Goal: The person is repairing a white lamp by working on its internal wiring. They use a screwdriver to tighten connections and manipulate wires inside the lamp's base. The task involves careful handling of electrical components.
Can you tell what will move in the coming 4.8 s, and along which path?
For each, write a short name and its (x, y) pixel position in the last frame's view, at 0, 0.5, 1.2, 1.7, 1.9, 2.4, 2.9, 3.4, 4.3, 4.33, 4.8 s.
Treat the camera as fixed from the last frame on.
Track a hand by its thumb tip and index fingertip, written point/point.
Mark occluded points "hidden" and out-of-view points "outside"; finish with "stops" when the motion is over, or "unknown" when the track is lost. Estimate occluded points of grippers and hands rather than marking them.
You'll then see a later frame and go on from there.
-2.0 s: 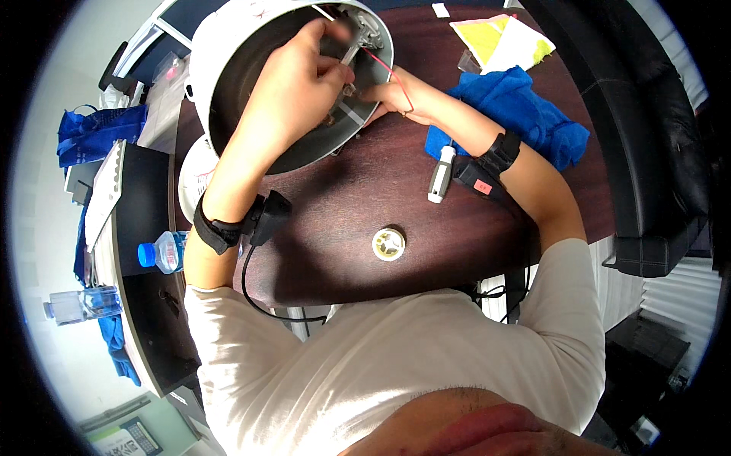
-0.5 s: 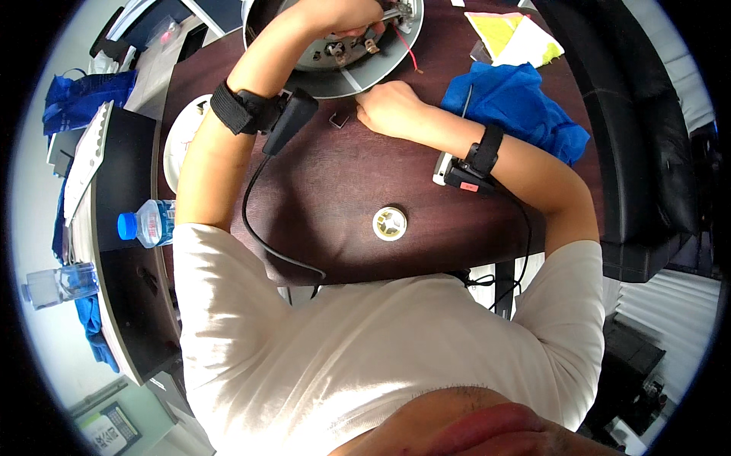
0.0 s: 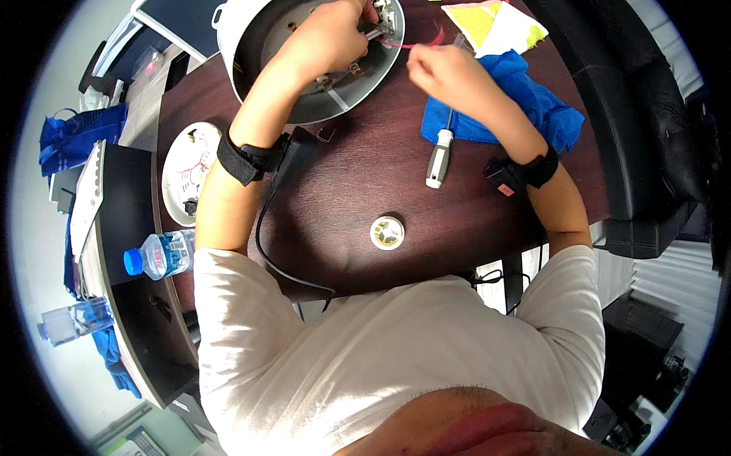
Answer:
white round appliance housing with wiring: (311, 48) (319, 51) (322, 49) (318, 50) (320, 48) (287, 35) (275, 39) (277, 42) (285, 74) (287, 74) (343, 80)
left hand: (357, 40)/(371, 21) (365, 57)/(379, 33) (364, 57)/(374, 36) (359, 57)/(371, 33) (356, 49)/(368, 27) (317, 20)/outside (306, 17)/outside (300, 7)/outside (344, 61)/(362, 38) (347, 62)/(363, 40) (432, 103)/(440, 71)
right hand: (408, 72)/(413, 71) (393, 81)/(396, 77) (393, 56)/(398, 61) (392, 58)/(400, 62) (391, 53)/(397, 57) (372, 28)/(380, 27) (359, 17)/(374, 20) (359, 12)/(383, 16) (349, 90)/(349, 93) (352, 91)/(352, 94) (406, 105)/(397, 90)

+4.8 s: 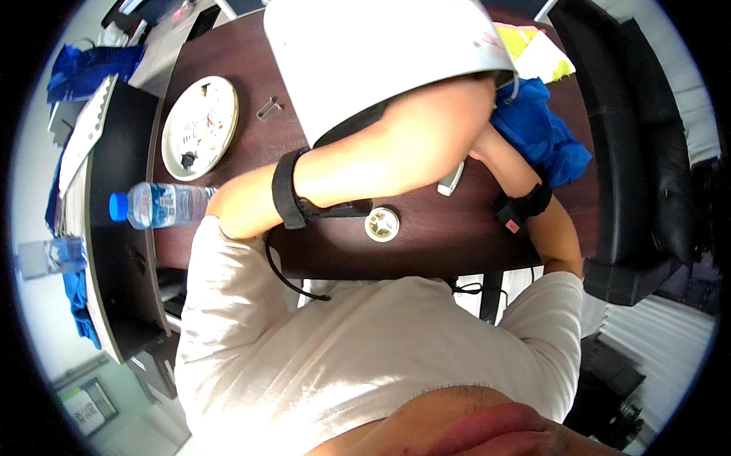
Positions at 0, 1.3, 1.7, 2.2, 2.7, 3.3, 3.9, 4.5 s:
white round appliance housing with wiring: (383, 63) (356, 50) (336, 37) (338, 26) (340, 24) (337, 19) (339, 13) (342, 11)
left hand: (463, 107)/(478, 80) (440, 27)/(450, 9) (403, 36)/(406, 11) (396, 32)/(398, 13) (399, 38)/(402, 23) (383, 21)/(392, 4) (389, 10)/outside outside
right hand: (430, 104)/(424, 87) (409, 62)/(401, 71) (405, 62)/(398, 69) (400, 60)/(396, 69) (401, 55)/(398, 67) (395, 50)/(393, 61) (396, 43)/(398, 59) (394, 41)/(404, 61)

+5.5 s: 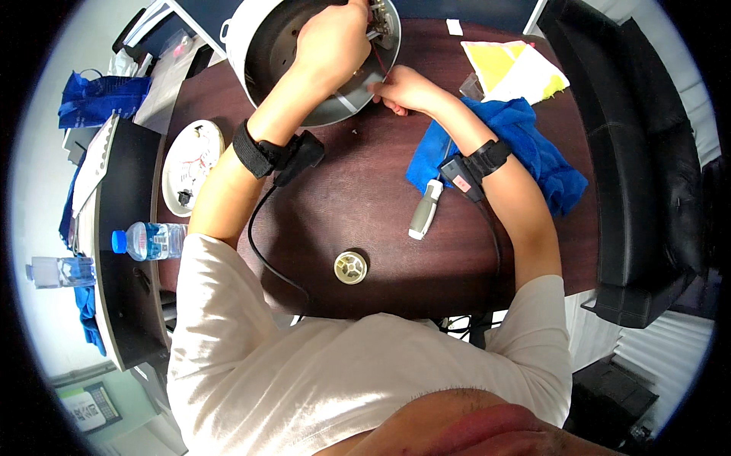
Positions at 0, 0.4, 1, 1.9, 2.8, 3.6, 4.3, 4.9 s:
white round appliance housing with wiring: (314, 55) (313, 57) (310, 45) (299, 46) stops
left hand: (362, 35)/(366, 14) (355, 21)/(353, 15) (354, 26)/(350, 10) (332, 25)/outside (339, 25)/outside (335, 25)/outside (337, 23)/outside (336, 24)/outside
right hand: (364, 89)/(380, 102) (366, 85)/(386, 103) (355, 134)/(359, 126) (376, 1)/outside (365, 1)/outside (360, 1)/outside (366, 2)/outside outside

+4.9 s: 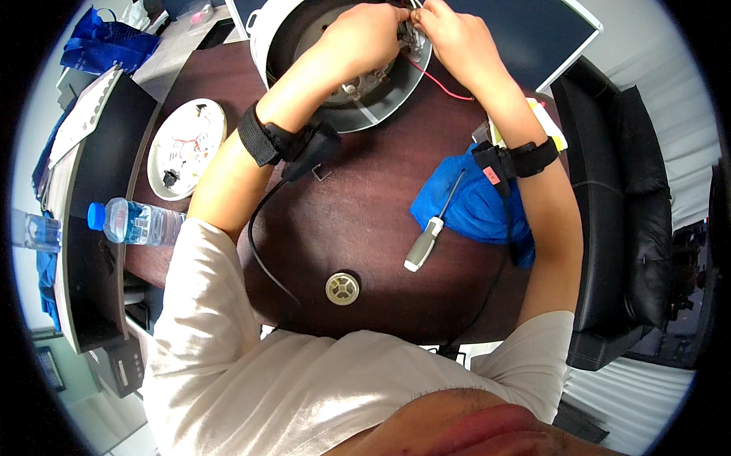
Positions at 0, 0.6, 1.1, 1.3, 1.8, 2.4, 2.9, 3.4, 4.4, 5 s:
white round appliance housing with wiring: (340, 55) (334, 57) (320, 58) (319, 59) (320, 59) (318, 58) (297, 51) (273, 65) (246, 63) (235, 55)
left hand: (383, 42)/(406, 18) (375, 48)/(403, 18) (363, 49)/(382, 13) (362, 49)/(385, 14) (362, 46)/(386, 11) (360, 51)/(383, 14) (336, 38)/outside (298, 39)/(279, 6) (225, 52)/(234, 6) (215, 50)/outside
right hand: (425, 26)/(425, 21) (436, 26)/(435, 23) (398, 19)/(398, 20) (395, 18)/(399, 17) (408, 23)/(411, 22) (397, 48)/(387, 46) (373, 15)/(362, 15) (302, 13)/(295, 12) outside outside

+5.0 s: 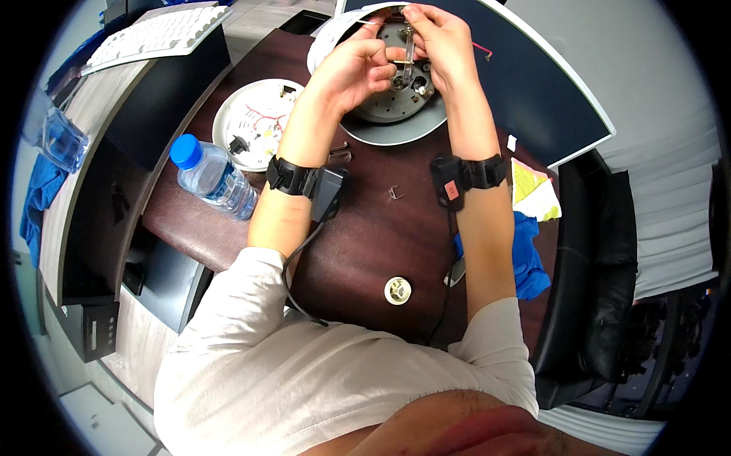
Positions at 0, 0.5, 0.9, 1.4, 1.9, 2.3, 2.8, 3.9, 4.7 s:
white round appliance housing with wiring: (383, 71) (394, 73) (398, 78) (396, 80) (395, 80) (396, 79) (389, 76) (394, 81) (399, 78)
left hand: (383, 61)/(396, 14) (374, 62)/(393, 15) (372, 66)/(396, 19) (387, 69)/(402, 24) (390, 64)/(403, 25) (394, 62)/(406, 30) (398, 57)/(411, 28) (408, 65)/(417, 38) (408, 69)/(415, 33)
right hand: (403, 13)/(397, 11) (409, 13)/(400, 15) (406, 16)/(404, 17) (409, 22)/(405, 25) (404, 22)/(402, 24) (409, 22)/(404, 22) (408, 21)/(403, 17) (418, 32)/(419, 33) (425, 27)/(427, 32)

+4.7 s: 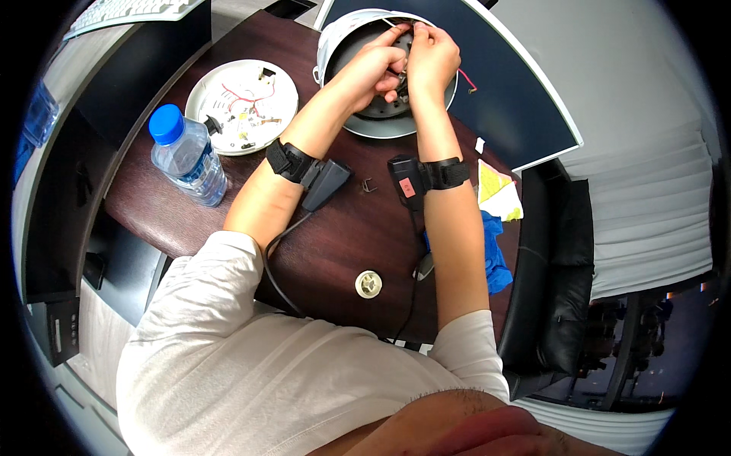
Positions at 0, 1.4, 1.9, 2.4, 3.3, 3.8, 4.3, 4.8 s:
white round appliance housing with wiring: (386, 72) (389, 78) (393, 83) (395, 86) (399, 93) stops
left hand: (399, 64)/(409, 30) (402, 74)/(411, 45) (410, 85)/(417, 51) (418, 88)/(426, 56) (424, 102)/(436, 68) (424, 110)/(440, 75) (416, 120)/(420, 74) (423, 92)/(427, 72)
right hand: (420, 25)/(420, 31) (430, 46)/(426, 58) (435, 56)/(429, 66) (438, 61)/(436, 75) (448, 77)/(446, 89) (449, 86)/(460, 84) (436, 83)/(445, 79) (436, 79)/(446, 76)

